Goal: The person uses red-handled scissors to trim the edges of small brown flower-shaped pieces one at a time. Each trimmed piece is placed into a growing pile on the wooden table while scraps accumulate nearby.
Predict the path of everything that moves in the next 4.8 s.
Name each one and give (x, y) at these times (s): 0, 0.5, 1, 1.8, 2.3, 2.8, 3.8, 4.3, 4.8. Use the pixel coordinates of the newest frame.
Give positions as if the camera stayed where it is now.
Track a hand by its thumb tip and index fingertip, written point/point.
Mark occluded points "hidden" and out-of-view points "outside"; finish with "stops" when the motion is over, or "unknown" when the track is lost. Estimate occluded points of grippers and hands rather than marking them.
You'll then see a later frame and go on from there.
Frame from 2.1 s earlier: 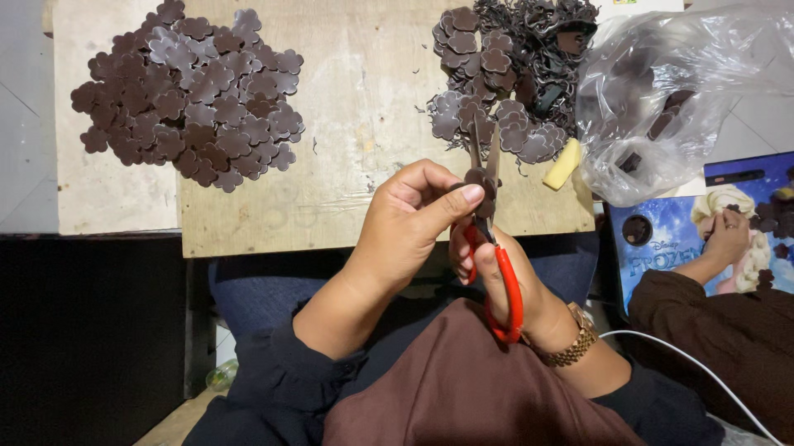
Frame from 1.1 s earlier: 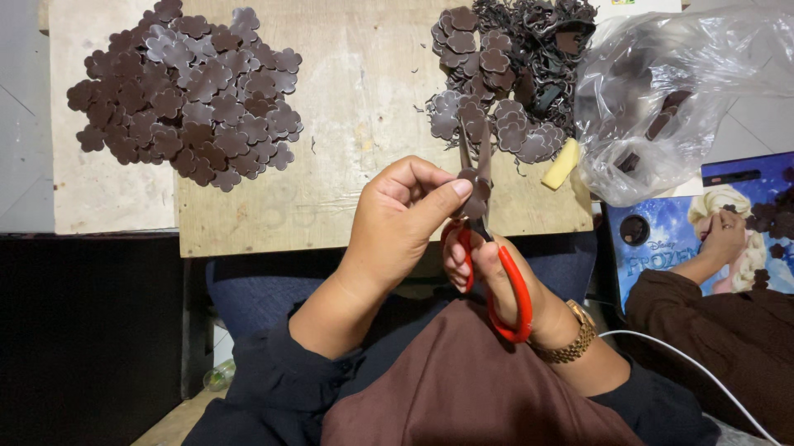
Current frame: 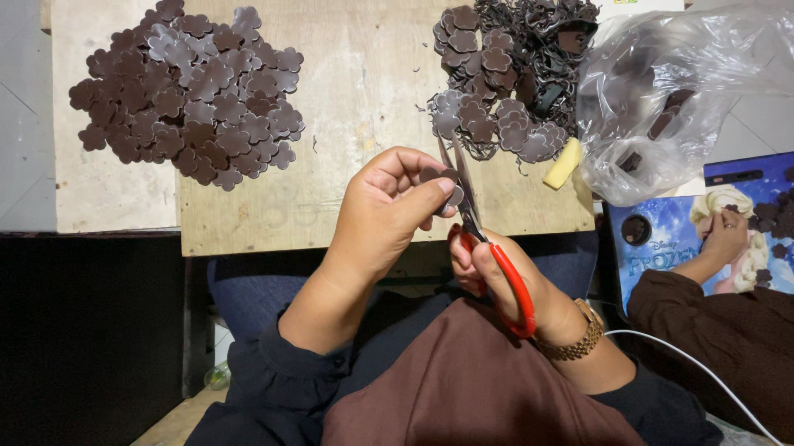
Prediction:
red-handled scissors: (474, 229) (476, 228) (473, 236) (467, 238) (464, 232) (465, 231) (482, 223) (508, 235) (525, 229)
brown flower-shaped piece: (442, 190) (436, 190) (434, 192) (433, 191) (426, 186) (426, 187) (435, 180) hidden hidden
left hand: (445, 184)/(442, 172) (444, 183)/(439, 165) (446, 188)/(435, 166) (444, 190)/(431, 168) (438, 188)/(428, 162) (439, 193)/(429, 167) (415, 186)/(428, 149) (272, 145)/(263, 132) (398, 253)/(337, 165)
right hand: (481, 248)/(467, 271) (482, 244)/(470, 268) (479, 258)/(452, 266) (471, 258)/(457, 274) (467, 251)/(460, 273) (465, 252)/(458, 271) (474, 244)/(454, 260) (482, 249)/(481, 269) (494, 244)/(493, 260)

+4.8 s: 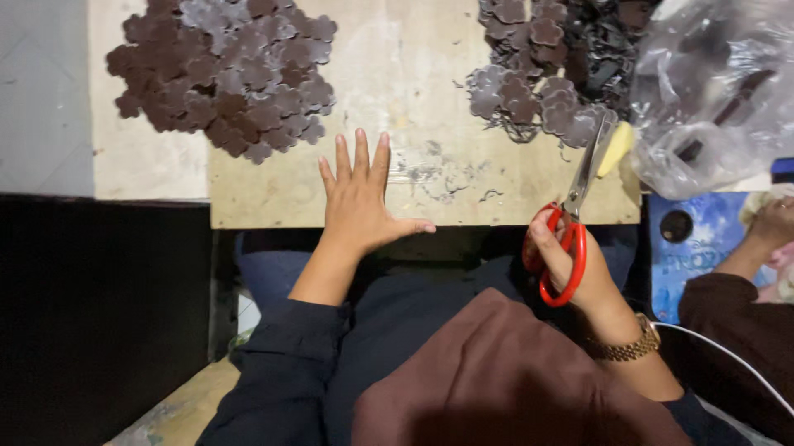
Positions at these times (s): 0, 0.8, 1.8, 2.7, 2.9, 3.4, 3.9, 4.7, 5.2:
red-handled scissors: (572, 211) (572, 213) hidden (673, 171) (705, 178) (714, 189) (700, 183) (688, 174) (667, 172)
brown flower-shaped piece: hidden hidden (507, 111) (547, 163) (566, 176) (558, 200) (568, 198) (546, 187) (533, 176)
left hand: (432, 229)/(376, 134) (526, 118)/(521, 78) (523, 119)/(516, 95) (519, 166)/(517, 157) (535, 193)/(536, 168) (533, 172)/(513, 152) (556, 209)/(585, 190) (458, 180)/(519, 89) (530, 183)/(526, 175)
right hand: (537, 224)/(533, 241) (537, 226)/(539, 239) outside/(553, 427) (578, 190)/(592, 184) (587, 189)/(614, 180) (586, 208)/(621, 194) (589, 204)/(610, 195) (580, 197)/(613, 186) (569, 203)/(590, 187)

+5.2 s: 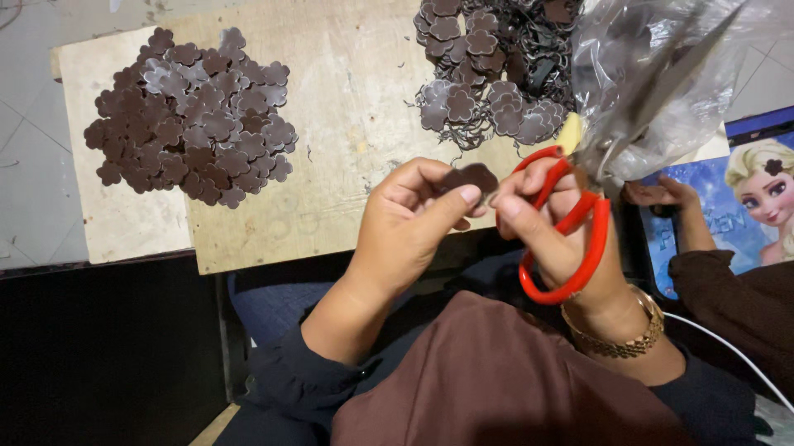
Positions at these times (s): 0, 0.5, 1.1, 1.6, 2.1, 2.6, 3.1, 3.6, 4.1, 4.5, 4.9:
red-handled scissors: (589, 165) (474, 223) (473, 220) (470, 221) (469, 221) (467, 223) (468, 225) (466, 229) (472, 228) (478, 224) (477, 219)
brown flower-shaped piece: (470, 186) (435, 155) (439, 148) (439, 149) (429, 152) (424, 156) (432, 165) (428, 175) (441, 184) (454, 189) (456, 184)
left hand: (468, 194)/(465, 186) (433, 171)/(425, 162) (441, 168)/(426, 162) (442, 167)/(427, 163) (432, 168)/(418, 164) (427, 170)/(411, 166) (431, 173)/(424, 170) (427, 182)/(418, 179) (442, 187)/(437, 188) (454, 190)/(446, 194) (458, 186)/(447, 198)
right hand: (508, 207)/(525, 189) (457, 267)/(445, 248) (461, 256)/(451, 249) (471, 239)/(450, 252) (468, 237)/(457, 257) (466, 244)/(456, 257) (475, 249)/(453, 255) (472, 253)/(454, 258) (482, 257)/(444, 253) (492, 258)/(450, 256) (489, 248)/(451, 250)

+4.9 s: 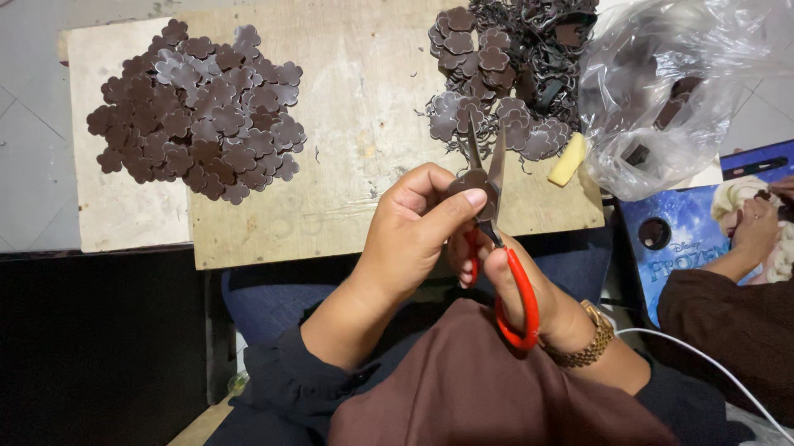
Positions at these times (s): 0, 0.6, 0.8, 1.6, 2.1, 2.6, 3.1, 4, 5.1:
red-handled scissors: (489, 230) (489, 229) (489, 229) (481, 230) (477, 230) (475, 227) (473, 236) stops
brown flower-shaped piece: (471, 195) (466, 192) (462, 190) (443, 186) (432, 178) (428, 166) (430, 184) stops
left hand: (473, 197)/(462, 208) (463, 193)/(460, 198) (461, 186)/(458, 191) (438, 179)/(444, 186) (431, 173)/(437, 176) (430, 167)/(429, 167) (433, 178)/(435, 179) (439, 185)/(425, 159) (445, 195)/(426, 167)
right hand: (502, 258)/(459, 259) (498, 252)/(471, 263) (496, 248)/(470, 262) (486, 248)/(474, 267) (481, 249)/(473, 272) (477, 242)/(469, 266) (481, 259)/(453, 266) (480, 271)/(447, 264) (481, 264)/(463, 276)

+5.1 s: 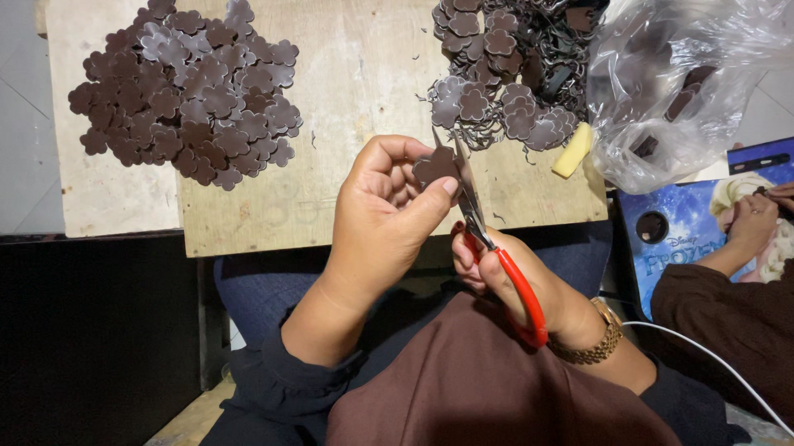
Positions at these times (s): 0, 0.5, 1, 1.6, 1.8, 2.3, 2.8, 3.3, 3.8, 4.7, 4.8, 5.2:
red-handled scissors: (479, 230) (479, 231) (482, 227) (497, 225) (497, 224) (491, 229) (493, 233) (498, 234) (493, 233) stops
brown flower-shaped piece: (438, 171) (441, 167) (448, 163) (465, 162) (463, 165) (458, 179) (465, 185) (466, 197) (459, 187) (477, 186) (473, 186) (465, 186)
left hand: (450, 184)/(431, 154) (443, 177)/(427, 151) (451, 177)/(432, 149) (471, 176)/(455, 153) (467, 174)/(458, 160) (463, 183)/(459, 184) (466, 188)/(462, 187) (471, 196)/(469, 201) (462, 187)/(463, 186) (476, 186)/(474, 187) (470, 186)/(471, 186) (463, 182)/(462, 185)
right hand: (487, 257)/(466, 270) (486, 257)/(471, 272) (495, 254)/(468, 264) (515, 254)/(478, 261) (516, 257)/(475, 259) (511, 274)/(454, 249) (515, 271)/(453, 247) (525, 279)/(454, 254) (516, 272)/(459, 253) (503, 251)/(470, 256) stops

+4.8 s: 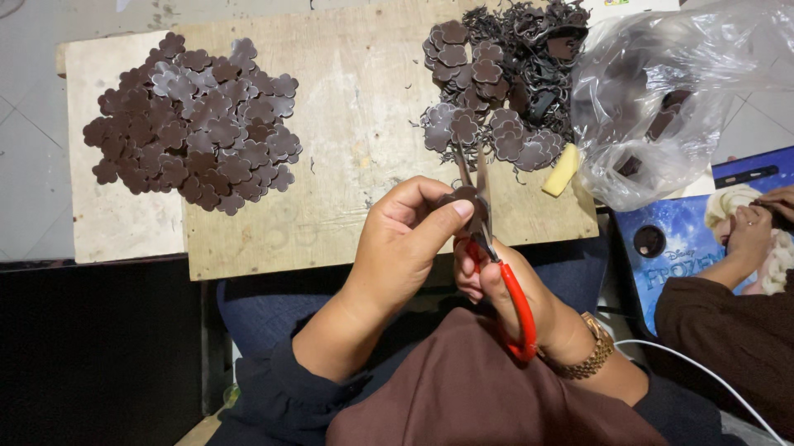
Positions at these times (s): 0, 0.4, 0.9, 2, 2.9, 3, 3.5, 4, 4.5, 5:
red-handled scissors: (486, 247) (484, 246) (479, 247) (488, 222) (470, 251) stops
brown flower-shaped piece: (463, 208) (456, 208) (440, 202) (419, 185) (424, 199) stops
left hand: (460, 208)/(461, 209) (453, 205)/(453, 207) (439, 199)/(436, 196) (423, 190)/(427, 184) (431, 209)/(417, 193) stops
right hand: (493, 270)/(466, 275) (491, 268)/(468, 278) (483, 266)/(471, 281) (507, 246)/(458, 239) (486, 285)/(447, 272) (485, 286)/(451, 276) (482, 285)/(454, 278) (480, 276)/(464, 288) (489, 288)/(457, 280) (485, 282)/(461, 286)

